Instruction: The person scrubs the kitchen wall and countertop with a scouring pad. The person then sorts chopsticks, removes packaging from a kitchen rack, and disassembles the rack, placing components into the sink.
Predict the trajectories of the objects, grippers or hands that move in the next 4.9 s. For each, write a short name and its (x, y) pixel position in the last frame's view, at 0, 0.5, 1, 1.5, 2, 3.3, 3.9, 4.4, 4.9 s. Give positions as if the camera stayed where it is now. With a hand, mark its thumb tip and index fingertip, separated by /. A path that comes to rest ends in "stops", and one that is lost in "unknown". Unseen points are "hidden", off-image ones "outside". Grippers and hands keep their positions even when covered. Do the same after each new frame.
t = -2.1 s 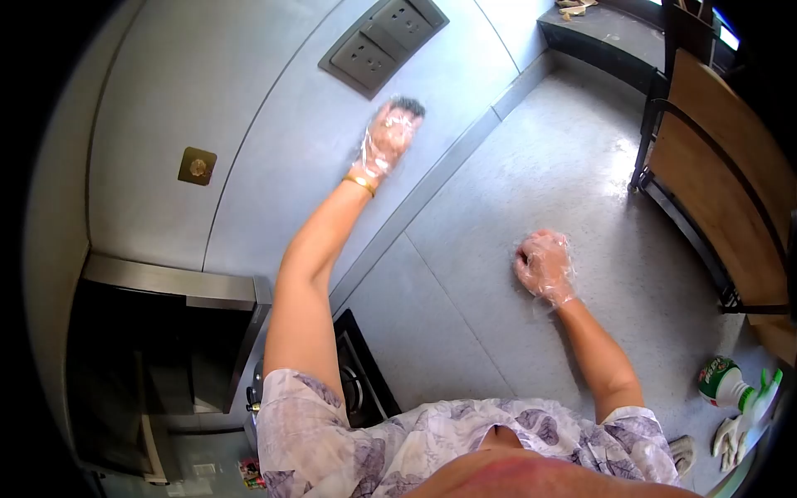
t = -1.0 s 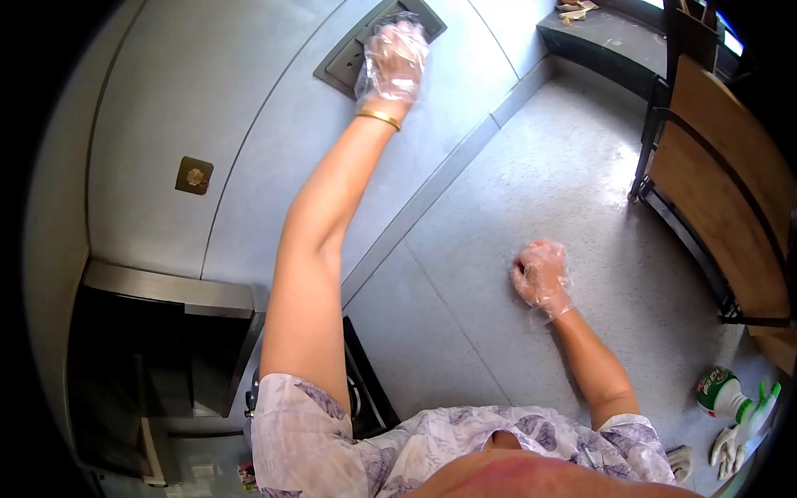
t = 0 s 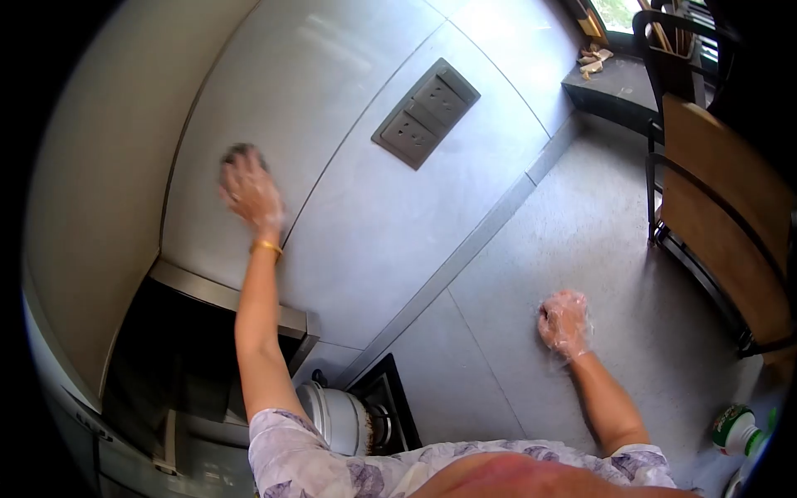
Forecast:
steel wool scouring pad: (240, 158) (451, 25) (271, 127) (210, 96) (334, 92) (499, 212) (443, 292) (465, 268) (444, 294)
left hand: (261, 170)/(248, 150) (459, 51)/(461, 30) (292, 138)/(284, 114) (236, 93)/(222, 79) (357, 108)/(354, 82) (494, 228)/(507, 219) (468, 280)/(451, 286) (479, 278)/(478, 267) (460, 303)/(454, 298)

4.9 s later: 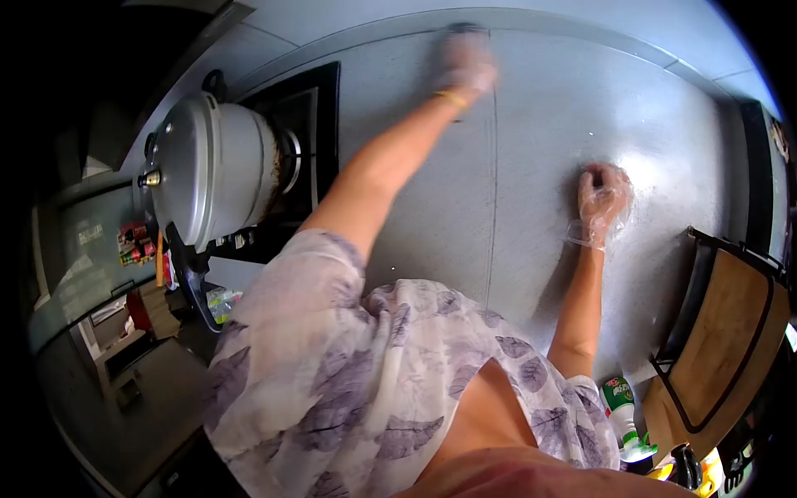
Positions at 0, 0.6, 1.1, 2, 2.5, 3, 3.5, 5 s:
steel wool scouring pad: (464, 32) (361, 83) (348, 114) (370, 184) (438, 152) (413, 141) (407, 150) (617, 299)
left hand: (479, 57)/(471, 46) (381, 102)/(377, 85) (372, 140)/(366, 120) (396, 226)/(380, 192) (445, 202)/(449, 175) (428, 177)/(435, 152) (423, 189)/(426, 161) (600, 331)/(615, 328)
right hand: (590, 175)/(591, 170) (590, 168)/(596, 164) (571, 207)/(583, 186) (592, 292)/(612, 280) (583, 317)/(604, 311) (576, 326)/(601, 317) (584, 336)/(608, 326) (594, 343)/(620, 331)

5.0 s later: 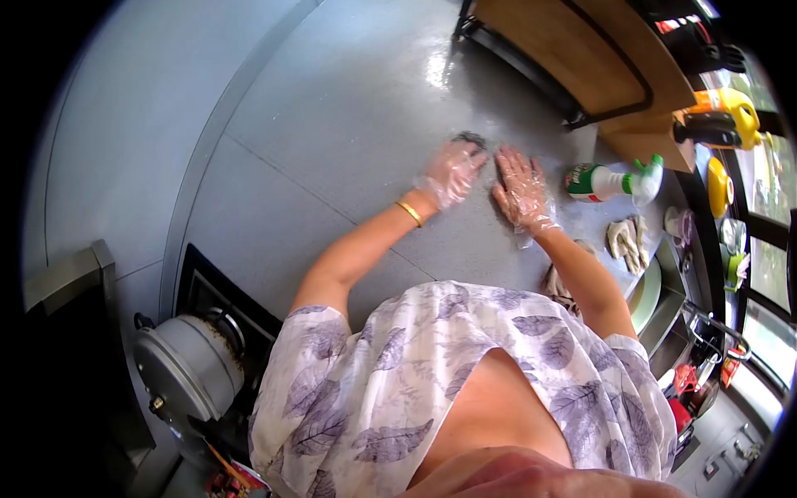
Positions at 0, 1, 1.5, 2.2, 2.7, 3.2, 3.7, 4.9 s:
steel wool scouring pad: (468, 143) (413, 206) (415, 237) stops
black kitchen rack with wooden cutting board: (579, 52) (579, 52) (580, 16) (556, 25) (523, 47) (515, 79) (509, 110) (509, 110)
bunch of light wooden chopsticks: hidden hidden hidden hidden hidden hidden outside (441, 331)
dark brown chopstick: hidden hidden hidden hidden outside outside hidden (494, 340)
left hand: (482, 175)/(489, 158) (434, 193)/(410, 190) (430, 106)/(418, 110) outside (419, 69)/(407, 80) (342, 213)/(297, 163) outside outside
right hand: (500, 186)/(501, 154) (640, 98)/(646, 67) (609, 50)/(619, 61) (606, 79)/(618, 88) (587, 120)/(605, 123) (600, 153)/(610, 159) (627, 207)/(648, 188) (562, 448)/(548, 379)

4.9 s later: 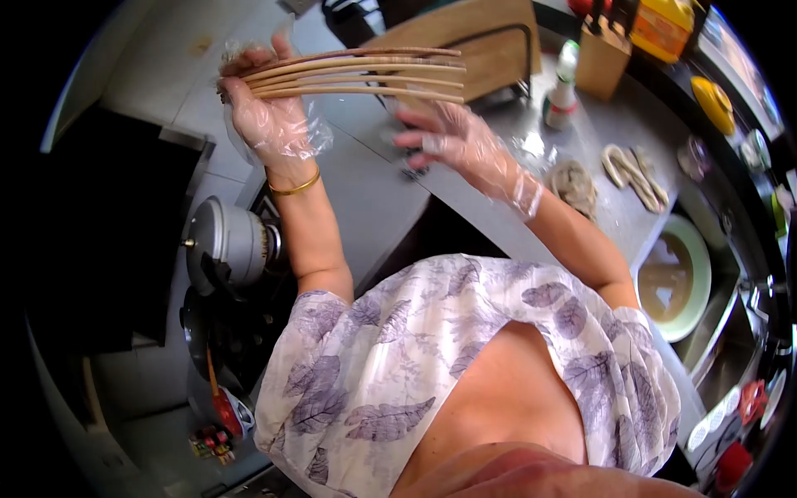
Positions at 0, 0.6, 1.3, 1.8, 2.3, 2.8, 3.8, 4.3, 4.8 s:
bunch of light wooden chopsticks: (349, 75) (480, 120) (498, 118) (505, 122) (502, 129) (477, 120) (524, 185) (549, 280) (602, 199)
dark brown chopstick: (355, 52) (496, 105) (509, 105) (520, 113) (512, 113) (569, 115) (617, 211) (589, 374) (598, 377)
single light wooden chopstick: hidden hidden hidden hidden hidden hidden (554, 170) (590, 271) (675, 308)
left hand: (215, 83)/(235, 65) (416, 87)/(419, 67) (470, 89)/(472, 65) (462, 91)/(469, 79) (460, 94)/(467, 86) (420, 94)/(436, 89) (499, 120)/(514, 128) (569, 206)/(573, 220) (583, 128)/(599, 140)
right hand: (430, 141)/(414, 98) (554, 139)/(547, 116) (568, 130)/(560, 125) (577, 134)/(571, 126) (590, 140)/(582, 138) (622, 151)/(618, 149) (601, 211)/(594, 217) (613, 332)/(605, 335) (642, 364)/(640, 359)

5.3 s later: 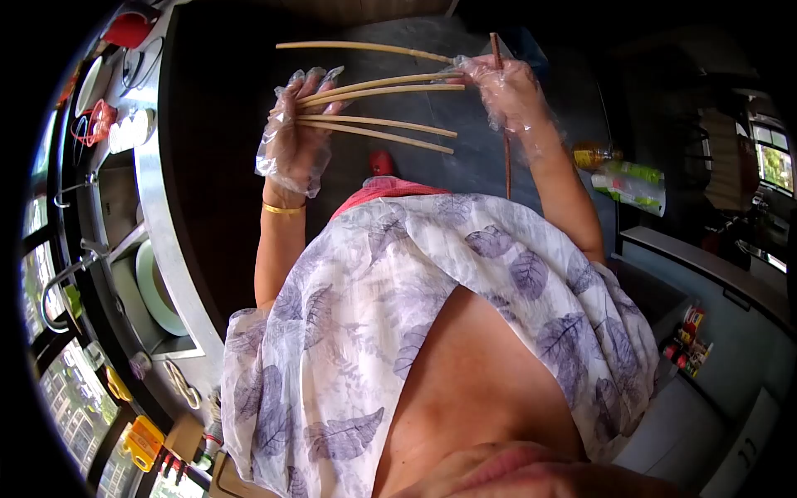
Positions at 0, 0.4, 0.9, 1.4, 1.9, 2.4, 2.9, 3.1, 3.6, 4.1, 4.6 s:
bunch of light wooden chopsticks: (377, 110) (389, 150) (382, 135) (355, 166) (336, 184) (299, 186) (291, 230) (300, 242) (319, 317) (313, 260) (282, 240)
dark brown chopstick: (504, 118) (492, 120) (571, 154) (564, 162) (556, 164) (536, 175) (537, 161) (551, 154) (392, 245) (323, 262) (303, 241)
single light wooden chopstick: (367, 47) (377, 82) (522, 75) (533, 111) (529, 119) (525, 122) (532, 117) (531, 112) hidden hidden hidden
single light wooden chopstick: (384, 82) (385, 106) (516, 83) (533, 122) (530, 131) (528, 131) (534, 121) hidden hidden hidden hidden
left hand: (283, 93)/(299, 82) (309, 120)/(328, 112) (300, 123)/(320, 115) (264, 132)/(272, 139) (223, 159)/(238, 182) (207, 174)/(216, 191) (206, 212)/(214, 216) (211, 223)/(220, 230) (235, 305)/(243, 290) (235, 259)/(248, 235) (285, 282)/(314, 253)
right hand: (466, 64)/(461, 72) (455, 86)/(454, 87) (563, 111)/(561, 109) (554, 138)/(556, 142) (550, 143)/(551, 148) (542, 148)/(542, 150) (548, 126)/(549, 133) (549, 126)/(554, 130) (340, 213)/(343, 221) (268, 279)/(279, 282) (250, 230)/(251, 239)

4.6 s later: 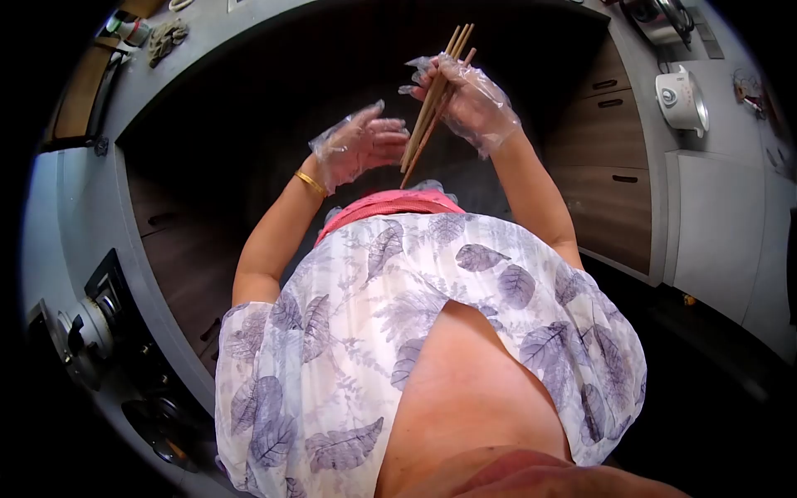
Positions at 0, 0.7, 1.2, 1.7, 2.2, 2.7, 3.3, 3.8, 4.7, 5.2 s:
bunch of light wooden chopsticks: (436, 97) (431, 87) (346, 45) (384, 68) (391, 84) (371, 93) (376, 84) (394, 84) (404, 106) (389, 120)
dark brown chopstick: (437, 120) (434, 103) (370, 49) (411, 86) (421, 112) (387, 104) (395, 96) (454, 107) (419, 117) (394, 126)
left hand: (381, 102)/(406, 128) (395, 103)/(418, 130) (342, 105)/(354, 122) (362, 124)/(371, 141) (367, 142)/(375, 152) (336, 142)/(348, 157) (338, 127)/(341, 144) (354, 133)/(354, 149) (364, 145)/(374, 161) (324, 105)/(371, 147)
right hand: (446, 62)/(436, 63) (456, 53)/(447, 57) (407, 74)/(399, 48) (400, 120)/(387, 99) (418, 107)/(416, 102) (387, 90)/(390, 87) (405, 79)/(398, 91) (485, 89)/(479, 100) (442, 87)/(435, 92) (414, 82)/(401, 91)

